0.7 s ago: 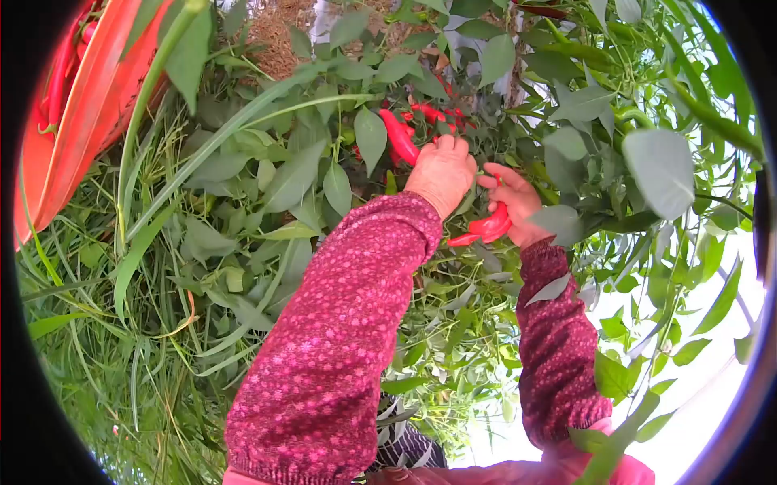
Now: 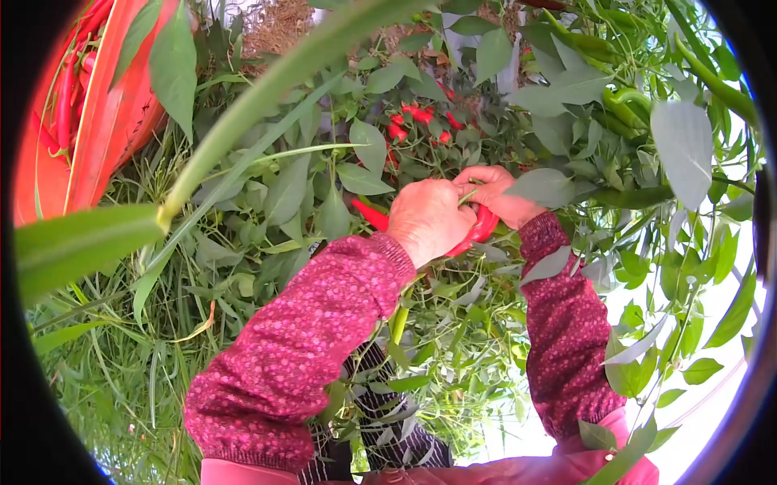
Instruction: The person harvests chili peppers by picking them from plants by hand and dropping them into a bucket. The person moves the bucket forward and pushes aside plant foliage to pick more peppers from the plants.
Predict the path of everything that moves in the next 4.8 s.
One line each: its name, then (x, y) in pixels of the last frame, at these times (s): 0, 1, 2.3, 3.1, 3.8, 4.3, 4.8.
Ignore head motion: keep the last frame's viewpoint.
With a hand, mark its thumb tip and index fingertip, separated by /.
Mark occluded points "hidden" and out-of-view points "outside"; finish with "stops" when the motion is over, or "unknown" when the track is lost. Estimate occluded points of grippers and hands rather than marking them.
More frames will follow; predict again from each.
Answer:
bunch of red chili peppers: (374, 217) (343, 140) hidden (396, 150) (389, 145) (367, 150) (344, 224)
left hand: (474, 227)/(457, 233) (408, 149)/(410, 138) (452, 151)/(456, 142) (441, 159)/(443, 150) (439, 158)/(450, 147) (418, 155)/(418, 152) (368, 191)/(354, 187)
right hand: (457, 188)/(454, 187) (463, 186)/(462, 186) (458, 200)/(452, 195) (461, 199)/(452, 192) (472, 196)/(461, 184) stops

